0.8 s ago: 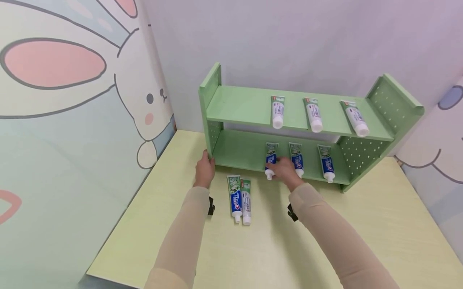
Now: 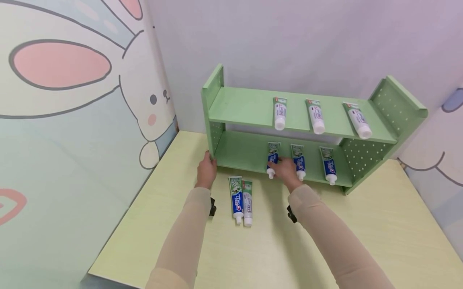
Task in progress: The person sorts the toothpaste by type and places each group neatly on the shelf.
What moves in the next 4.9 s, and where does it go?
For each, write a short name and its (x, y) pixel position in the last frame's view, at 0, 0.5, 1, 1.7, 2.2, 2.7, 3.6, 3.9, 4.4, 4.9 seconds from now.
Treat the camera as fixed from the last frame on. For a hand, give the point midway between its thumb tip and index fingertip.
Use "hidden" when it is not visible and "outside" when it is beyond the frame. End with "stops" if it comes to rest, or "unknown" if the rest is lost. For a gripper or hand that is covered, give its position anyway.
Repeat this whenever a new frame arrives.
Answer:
right hand: (276, 160) (276, 159) (277, 160) (277, 164) (278, 169) (276, 174) (270, 187) (267, 189) (261, 193) (256, 197)

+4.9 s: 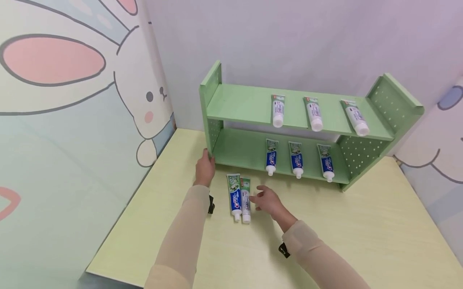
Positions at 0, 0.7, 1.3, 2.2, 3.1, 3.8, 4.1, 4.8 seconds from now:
white and green toothpaste tube: (245, 201) (245, 201) (246, 200) (246, 200) (248, 198) (248, 196) (247, 194) (248, 189)
right hand: (254, 195) (249, 203) (246, 206) (246, 208) (248, 206) (249, 203) (249, 202) (248, 196)

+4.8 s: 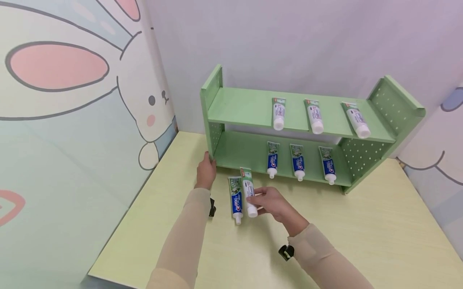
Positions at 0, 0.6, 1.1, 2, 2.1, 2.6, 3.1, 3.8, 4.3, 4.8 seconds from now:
white and green toothpaste tube: (249, 192) (247, 186) (245, 178) (240, 156) (240, 154) (240, 135) (243, 122) (242, 113) (244, 109) (244, 109)
right hand: (249, 199) (249, 193) (247, 187) (242, 165) (242, 161) (240, 141) (242, 128) (242, 118) stops

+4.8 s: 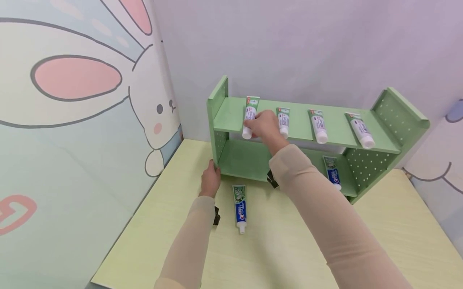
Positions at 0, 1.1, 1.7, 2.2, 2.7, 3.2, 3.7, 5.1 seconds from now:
right hand: (248, 123) (248, 122) (249, 121) (246, 123) (252, 118) (251, 121) (249, 126) (248, 164)

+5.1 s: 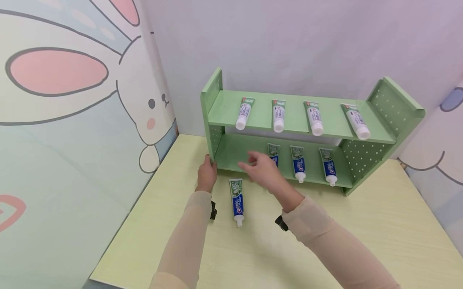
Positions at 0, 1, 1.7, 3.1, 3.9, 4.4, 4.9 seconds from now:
right hand: (243, 159) (241, 183) (243, 191) (239, 211) stops

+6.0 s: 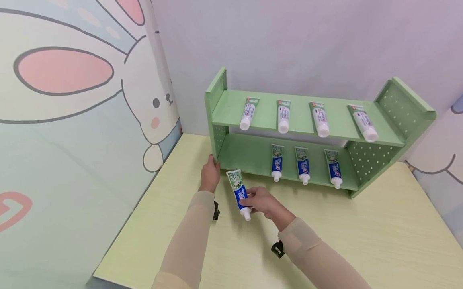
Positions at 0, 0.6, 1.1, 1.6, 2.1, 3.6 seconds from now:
blue and green Crest toothpaste tube: (240, 195) (243, 184) (246, 177) (247, 170) (249, 165) (247, 159)
right hand: (242, 201) (245, 189) (248, 181) (249, 173) (252, 168) (249, 161)

